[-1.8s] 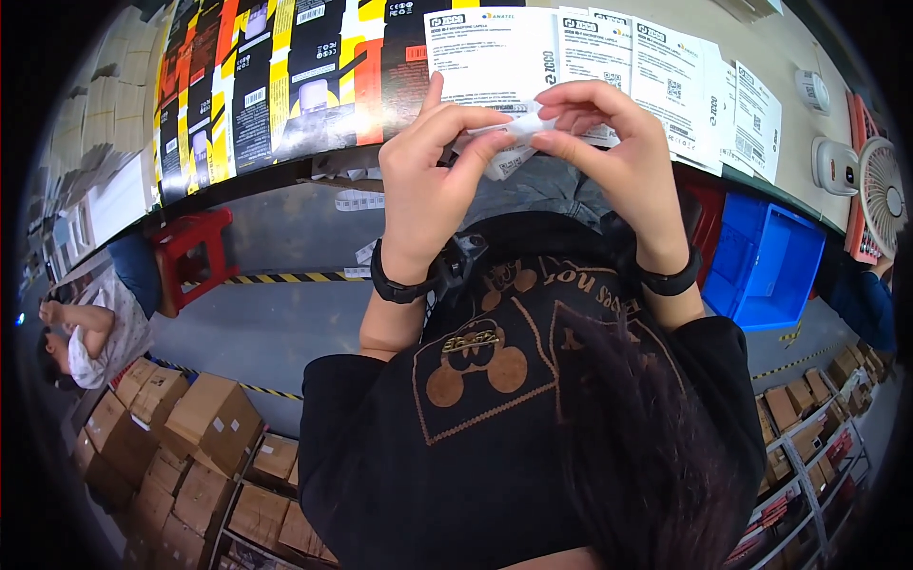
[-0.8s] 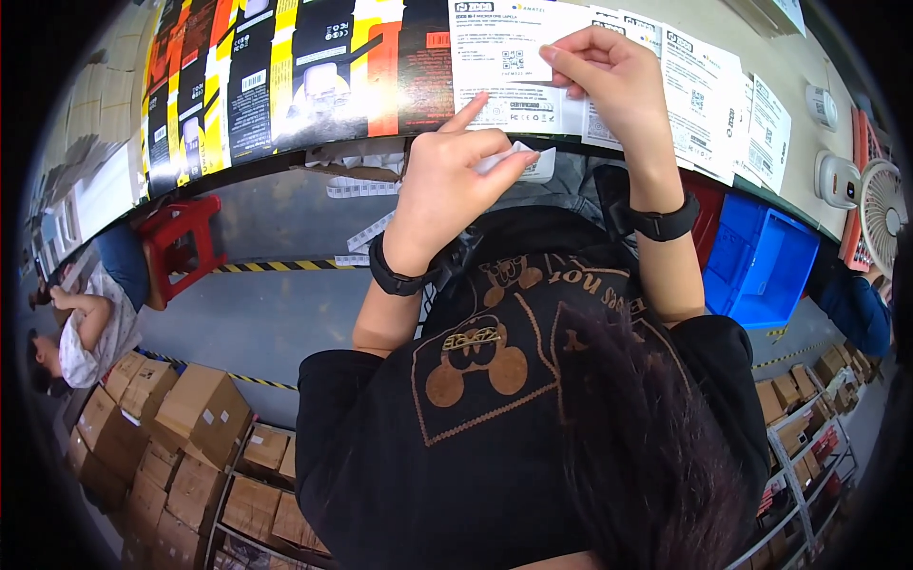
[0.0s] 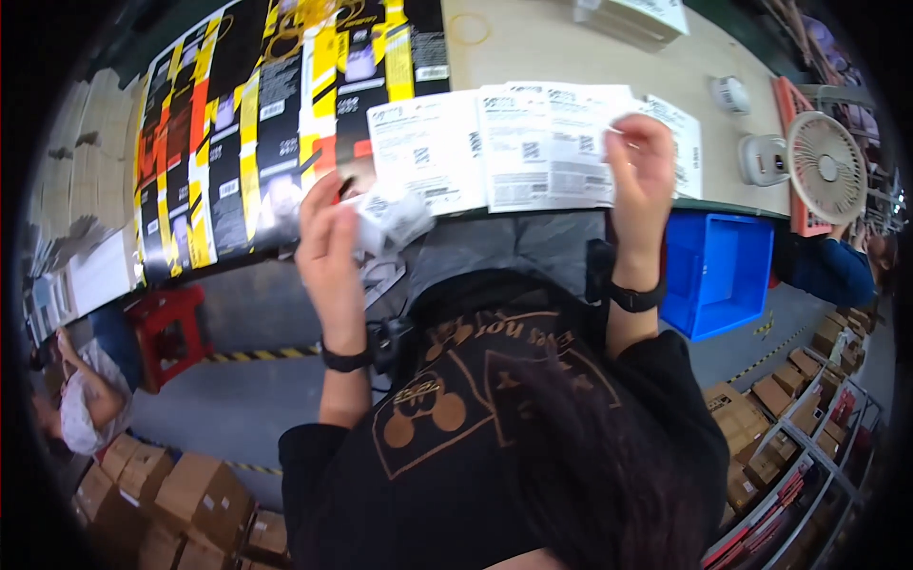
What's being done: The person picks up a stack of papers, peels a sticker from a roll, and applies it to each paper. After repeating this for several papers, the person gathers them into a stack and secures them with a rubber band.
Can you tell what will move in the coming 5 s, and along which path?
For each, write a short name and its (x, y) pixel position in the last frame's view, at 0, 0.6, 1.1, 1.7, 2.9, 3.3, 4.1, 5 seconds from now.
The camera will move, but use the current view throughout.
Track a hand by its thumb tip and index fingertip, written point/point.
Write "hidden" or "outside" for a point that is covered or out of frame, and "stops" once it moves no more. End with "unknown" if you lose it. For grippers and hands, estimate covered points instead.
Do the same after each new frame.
strip of QR code stickers: (385, 224) (483, 180) (590, 185) (597, 165) (137, 247) (141, 231) (127, 255) (111, 268)
small batch of white printed papers: (535, 147) (565, 143) (630, 126) (616, 101) outside stops
left hand: (354, 208)/(361, 202) (485, 124)/(503, 125) (610, 169)/(605, 163) (614, 137)/(608, 137) unknown
right hand: (603, 138)/(612, 126) (610, 163)/(646, 123) (635, 142)/(689, 105) (639, 123)/(664, 88) outside unknown

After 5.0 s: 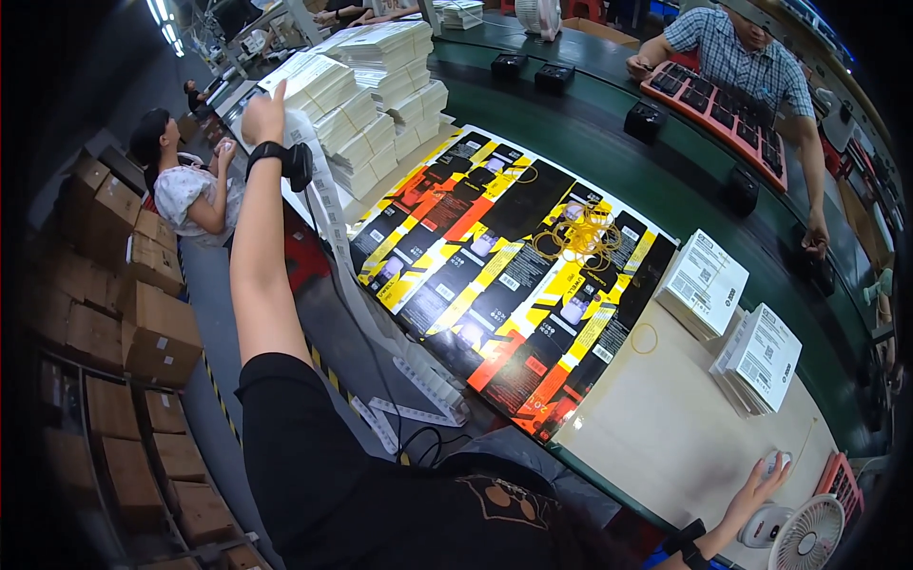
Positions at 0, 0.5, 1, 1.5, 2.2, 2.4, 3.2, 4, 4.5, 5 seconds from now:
strip of QR code stickers: (325, 199) (331, 209) (324, 196) (320, 193) (475, 408) (489, 420) hidden hidden hidden hidden
thick stack of white printed papers: (307, 85) (313, 84) (304, 84) (322, 85) (559, 416) (560, 426) (558, 446) (576, 429) (595, 407) (574, 380)
yellow rubber band: hidden hidden hidden hidden (555, 410) (558, 423) (575, 418) (563, 406) hidden hidden
left hand: (289, 82)/(272, 94) (279, 88)/(287, 107) (283, 88)/(292, 95) (285, 96)/(297, 104) (504, 430)/(533, 366) (523, 436)/(538, 374) (534, 426)/(541, 392) (548, 425)/(554, 390) (542, 410)/(544, 372) (550, 415)/(549, 359)

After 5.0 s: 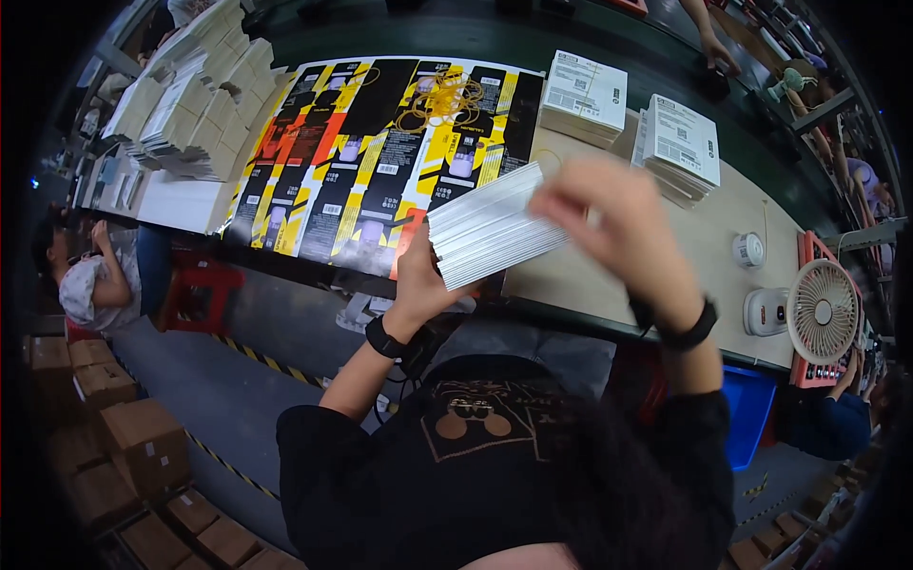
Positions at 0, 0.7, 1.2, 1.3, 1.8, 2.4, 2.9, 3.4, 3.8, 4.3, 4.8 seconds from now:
thick stack of white printed papers: (492, 228) (521, 310) (573, 372) (577, 353) (626, 255) (623, 270) (624, 267) (622, 264) (621, 256) (618, 238) (619, 236)
left hand: (487, 274)/(457, 219) (465, 300)/(452, 264) (523, 325)/(562, 301) (522, 312)/(543, 277) (579, 311)/(556, 217) (588, 305)/(614, 282) (590, 303)/(613, 279) (583, 311)/(607, 283) (580, 312)/(607, 285) (573, 323)/(609, 294) (556, 342)/(592, 310)
right hand: (537, 211)/(546, 201) (527, 230)/(506, 230) (607, 330)/(550, 326) (621, 346)/(562, 324) (620, 315)/(641, 248) (645, 329)/(652, 244) (666, 278)/(641, 238) (662, 274)/(640, 234) (665, 273)/(641, 232) (662, 270)/(645, 227) (655, 278)/(656, 231)

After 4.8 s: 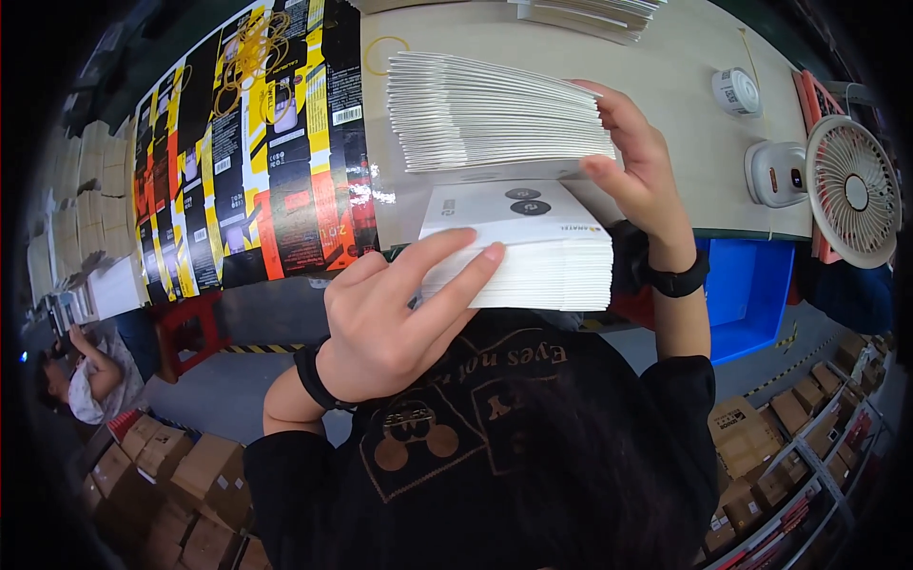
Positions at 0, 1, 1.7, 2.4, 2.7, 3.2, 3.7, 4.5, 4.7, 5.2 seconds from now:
strip of QR code stickers: hidden (371, 284) (402, 260) (422, 263) (420, 264) hidden hidden hidden hidden (384, 232)
thick stack of white printed papers: (496, 114) (635, 95) (495, 163) (503, 139) (498, 159) (523, 145) (543, 148) (534, 167) (511, 200) (508, 177)
thinner stack of white printed papers: (521, 254) (383, 168) (370, 112) (439, 103) (442, 107) (457, 84) (478, 99) (484, 84) (483, 87) (416, 70)
left hand: (444, 304)/(474, 251) (376, 192)/(354, 159) (396, 160)/(362, 136) (440, 182)/(408, 143) (438, 182)/(404, 142) (454, 168)/(417, 125) (462, 176)/(428, 127) (463, 161)/(427, 111) (471, 163)/(434, 111) (404, 118)/(385, 96)
right hand: (576, 163)/(565, 84) (646, 135)/(672, 98) (506, 209)/(556, 174) (499, 237)/(566, 110) (496, 199)/(573, 75) (549, 195)/(621, 87) (589, 159)/(559, 117) (551, 177)/(638, 99) (557, 199)/(494, 136) (550, 202)/(480, 172)

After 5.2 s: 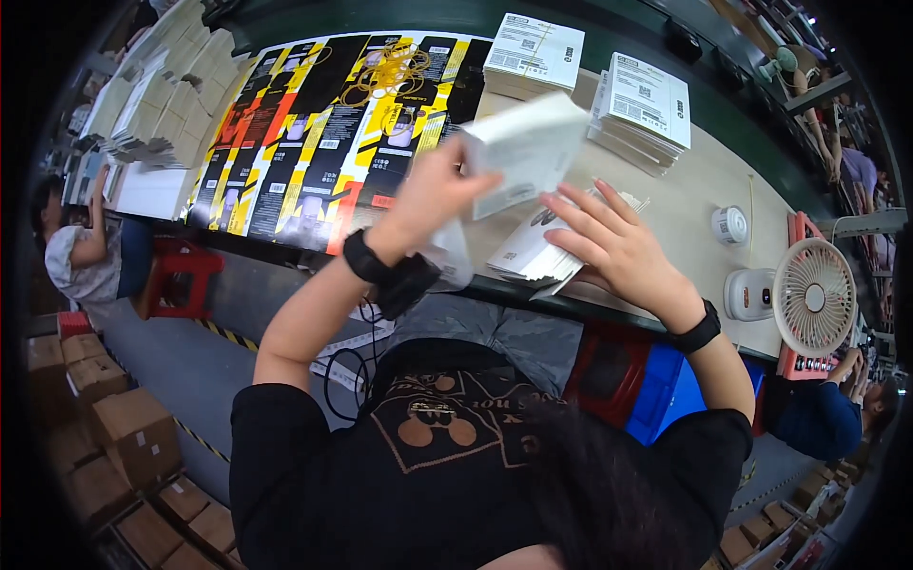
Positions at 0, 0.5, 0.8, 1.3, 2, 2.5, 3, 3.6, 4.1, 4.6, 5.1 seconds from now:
strip of QR code stickers: (449, 254) (300, 205) (424, 294) (411, 290) (396, 285) (412, 296) (445, 319) (372, 284) (438, 314) (496, 336) (545, 328)
thick stack of white printed papers: (556, 242) (529, 231) (503, 219) (527, 238) (455, 213) (496, 239) (508, 236) stops
thinner stack of white printed papers: (521, 150) (362, 122) stops
white printed paper: hidden hidden hidden hidden (455, 214) (534, 257) (595, 273) stops
QR code sticker: hidden hidden hidden hidden hidden hidden hidden hidden hidden (501, 336) (579, 334)
left hand: (502, 178)/(490, 158) (325, 120)/(318, 120) (494, 250)/(480, 188) (504, 266)/(493, 228) (431, 207)/(420, 200) (489, 241)/(478, 210) (441, 217)/(478, 203) (341, 144)/(381, 125) (344, 195)/(334, 151) (495, 357)/(507, 285) (557, 342)/(559, 325)
right hand: (577, 269)/(547, 228) (558, 247)/(555, 210) (524, 236)/(530, 194) (521, 275)/(592, 193) (486, 223)/(520, 188) (585, 258)/(622, 229) (523, 337)/(523, 254) (437, 335)/(431, 298) (455, 339)/(446, 328) (515, 355)/(516, 341) (595, 344)/(601, 335)

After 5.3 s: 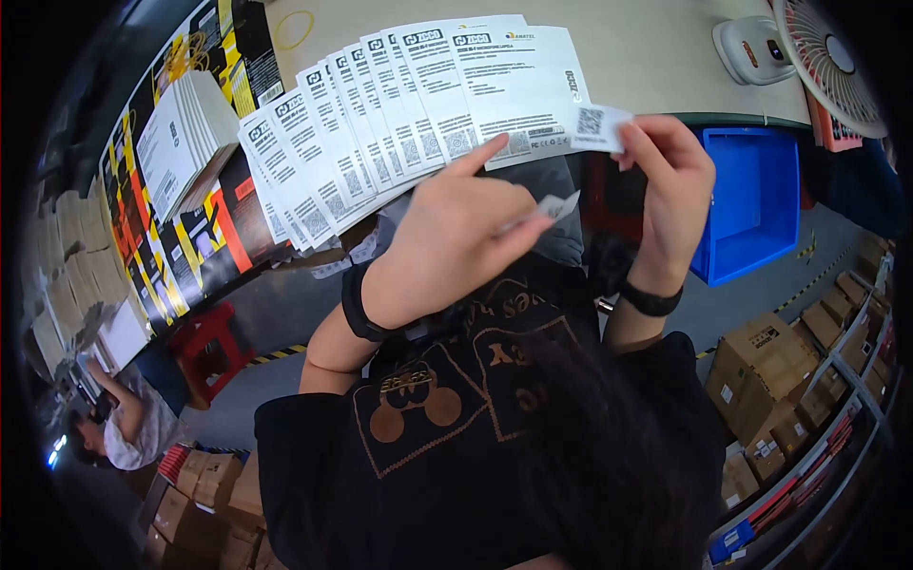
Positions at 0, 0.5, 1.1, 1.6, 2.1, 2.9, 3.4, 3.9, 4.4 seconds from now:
strip of QR code stickers: (553, 211) (535, 208) (539, 209) (511, 187) (464, 171) (480, 185) (477, 200) (463, 183) (461, 187)
white printed paper: (521, 88) (521, 88) (519, 91) (573, 68) (580, 58) stops
white printed paper: hidden hidden hidden (471, 75) (471, 75) (471, 75) (477, 84) (542, 54) (542, 54)
QR code sticker: (599, 127) (526, 95) (523, 93) (580, 72) (628, 59) stops
QR code sticker: hidden hidden hidden hidden (496, 162) (493, 89) (491, 89) (561, 62) (561, 62)
QR code sticker: hidden hidden hidden hidden hidden (497, 185) (493, 201) (486, 181) (534, 95)
left hand: (534, 220)/(525, 210) (521, 220)/(504, 229) (519, 222)/(503, 233) (495, 202)/(478, 206) (496, 173)/(492, 147) (481, 171)/(468, 178) (474, 191)/(456, 196) (462, 175)/(453, 183) (445, 161)/(450, 159)
right hand: (622, 129)/(622, 122) (550, 92)/(551, 90) (547, 81)/(576, 52) (597, 99)/(598, 49) (516, 163)/(517, 151) (501, 82)/(513, 83) (510, 74)/(530, 43) (539, 126)/(532, 83) (558, 86)/(554, 80)

